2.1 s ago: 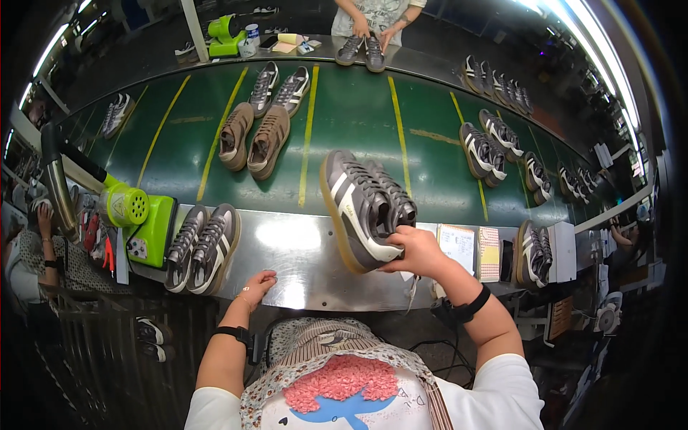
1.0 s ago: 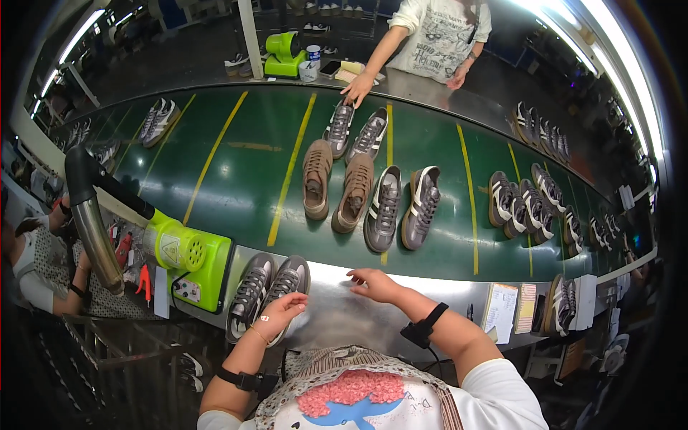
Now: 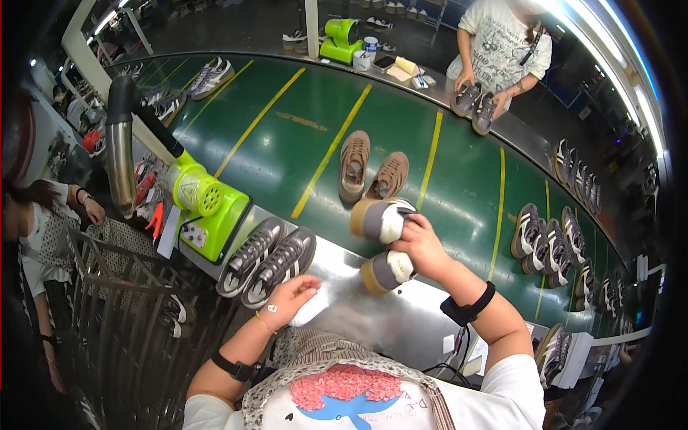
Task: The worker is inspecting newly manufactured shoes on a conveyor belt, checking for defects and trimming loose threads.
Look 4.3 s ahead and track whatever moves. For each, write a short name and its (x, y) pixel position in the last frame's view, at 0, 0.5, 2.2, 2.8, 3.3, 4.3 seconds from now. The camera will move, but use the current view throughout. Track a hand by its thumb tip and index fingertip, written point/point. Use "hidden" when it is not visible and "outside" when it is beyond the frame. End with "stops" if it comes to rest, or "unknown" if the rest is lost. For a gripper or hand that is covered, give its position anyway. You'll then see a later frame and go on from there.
pair of grey striped sneakers: (385, 243) (357, 302) (86, 353) (86, 361) stops
brown suede sneaker, left shoe: (354, 166) (354, 166) (354, 166) (380, 174) (356, 261) (343, 280)
brown suede sneaker, right shoe: (387, 177) (387, 177) (387, 177) (413, 185) (393, 269) (390, 301)
left hand: (314, 292)/(318, 283) (357, 355)/(364, 327) (90, 371)/(74, 361) (266, 336)/(263, 321) (334, 299)/(320, 269) (323, 300)/(333, 288)
right hand: (404, 254)/(397, 252) (396, 347)/(390, 339) (337, 322)/(334, 309) (381, 212)/(387, 196) (358, 314)/(360, 305) (379, 327)/(382, 311)

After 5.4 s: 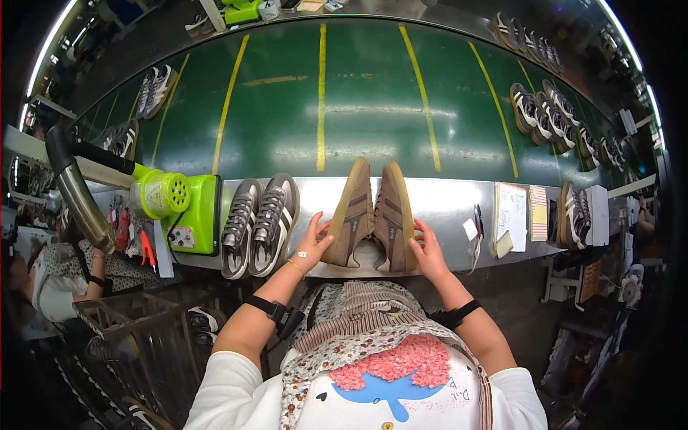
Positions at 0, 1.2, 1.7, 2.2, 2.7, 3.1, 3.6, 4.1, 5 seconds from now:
brown suede sneaker, left shoe: (349, 215) (347, 216) (347, 215) (362, 205) (352, 213) (363, 206) (398, 202) (402, 201) (476, 197)
brown suede sneaker, right shoe: (394, 218) (396, 219) (408, 222) (444, 208) (454, 210) (451, 208) (448, 200) (449, 198) (495, 223)
left hand: (332, 240)/(329, 217) (330, 219)/(331, 215) (334, 221)/(328, 213) (413, 220)/(394, 187) (347, 206)/(322, 189) (338, 191)/(356, 197) (363, 193)/(391, 191) (372, 191)/(391, 189) (449, 254)/(443, 219)
right hand: (411, 242)/(414, 222) (410, 229)/(407, 221) (425, 230)/(410, 228) (448, 232)/(424, 226) (460, 225)/(430, 223) (457, 209)/(427, 213) (449, 197)/(425, 197) (449, 195)/(425, 196) (470, 228)/(476, 227)

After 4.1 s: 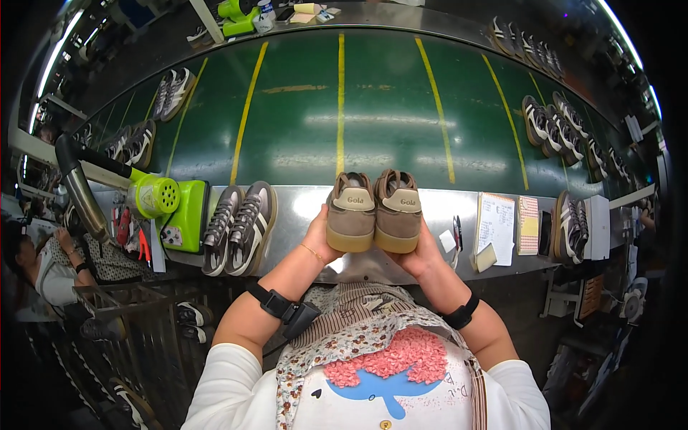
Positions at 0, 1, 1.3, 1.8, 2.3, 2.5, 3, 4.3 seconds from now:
brown suede sneaker, left shoe: (350, 212) (393, 214) stops
brown suede sneaker, right shoe: (398, 211) (409, 243) (395, 270) (400, 292) (396, 297) (395, 303) (393, 296) (388, 304)
beige rubber cleaning block: (486, 257) (486, 257) (481, 257) (479, 267) (459, 275) (445, 275) (460, 276) (441, 276)
left hand: (337, 200)/(357, 199) (402, 269)/(402, 232) (386, 295)/(394, 258) (396, 319)/(407, 282) (408, 320)/(411, 291) (413, 318)/(411, 292) (402, 322)/(408, 294) (412, 317)/(409, 293)
right hand: (417, 207)/(392, 206) (449, 241)/(458, 240) (477, 258)/(493, 261) (466, 270)/(470, 239) (432, 292)/(441, 260) (428, 290)/(441, 261) (430, 290)/(445, 264) (425, 292)/(435, 267)

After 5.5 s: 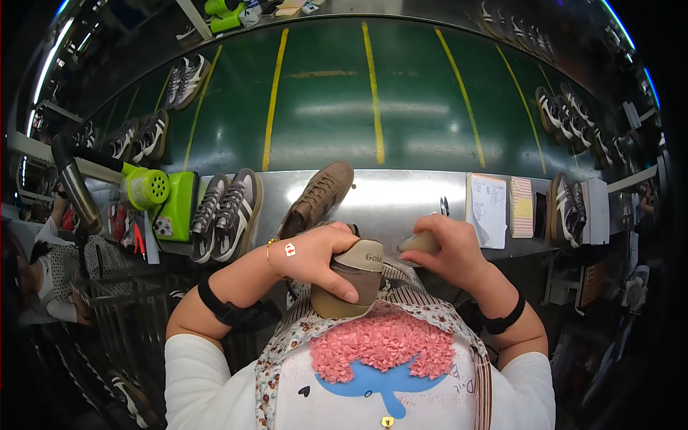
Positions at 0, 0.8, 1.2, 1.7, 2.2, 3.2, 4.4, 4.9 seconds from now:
brown suede sneaker, left shoe: (318, 198) (318, 198) (318, 198) (318, 198) (318, 198) (318, 198) (327, 197) (336, 184)
brown suede sneaker, right shoe: (351, 276) (367, 196) (368, 193) (389, 206) (398, 200) (412, 198) (427, 188) (421, 163)
beige rubber cleaning block: (418, 243) (425, 209) (458, 191) (480, 216) (471, 222) stops
left hand: (356, 303)/(368, 269) (326, 137)/(357, 146) (336, 138)/(360, 149) (398, 240)/(384, 230) (372, 140)/(393, 155) (389, 176)/(395, 180) (301, 224)/(300, 202) (322, 216)/(316, 195)
right hand: (401, 272)/(414, 237) (417, 194)/(431, 172) (455, 176)/(468, 164) (485, 205)/(487, 205) (471, 220)/(491, 212) (423, 165)/(421, 147) (418, 212)/(426, 205) (430, 190)/(431, 186)

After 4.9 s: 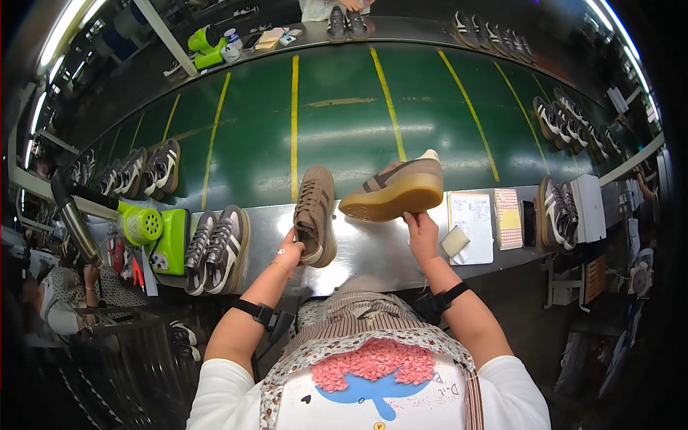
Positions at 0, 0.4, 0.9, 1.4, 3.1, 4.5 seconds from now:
brown suede sneaker, left shoe: (315, 216) (313, 236) (314, 243) (313, 237) (327, 233) (363, 243)
brown suede sneaker, right shoe: (394, 189) (348, 255) (348, 232) (354, 235) (354, 235) (360, 190)
left hand: (304, 247)/(299, 227) (305, 270)/(293, 247) (309, 278)/(294, 254) (298, 266)/(292, 238) (296, 264)/(294, 237) (284, 297)/(275, 270)
right hand: (407, 215)/(408, 210) (372, 267)/(369, 248) (369, 241)/(374, 225) (374, 219)/(379, 200) (359, 208)/(357, 178) (423, 207)/(384, 196)

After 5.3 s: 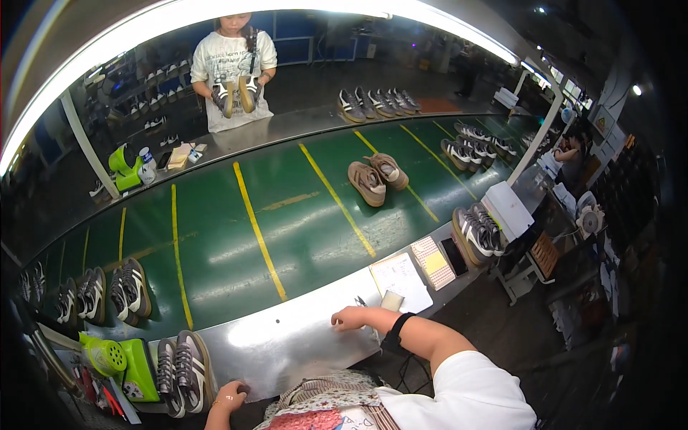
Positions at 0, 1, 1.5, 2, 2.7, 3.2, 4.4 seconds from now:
grey striped sneaker, left shoe: (123, 293) (123, 293) (119, 293) (167, 303) (255, 333) (250, 335) (256, 342)
grey striped sneaker, right shoe: (136, 287) (136, 287) (136, 285) (194, 293) (289, 321) (306, 311) (302, 317)
left hand: (246, 394)/(240, 383) (176, 322)/(169, 310) (160, 315)/(151, 307) (218, 315)/(211, 304) (276, 358)/(264, 351) (266, 362)/(265, 348) (276, 366)/(275, 349)
right hand: (337, 331)/(334, 323) (309, 363)/(325, 357) (309, 366)/(319, 361) (300, 359)/(314, 358) (313, 344)/(317, 315) (325, 327)/(319, 321) (321, 331)/(312, 324)

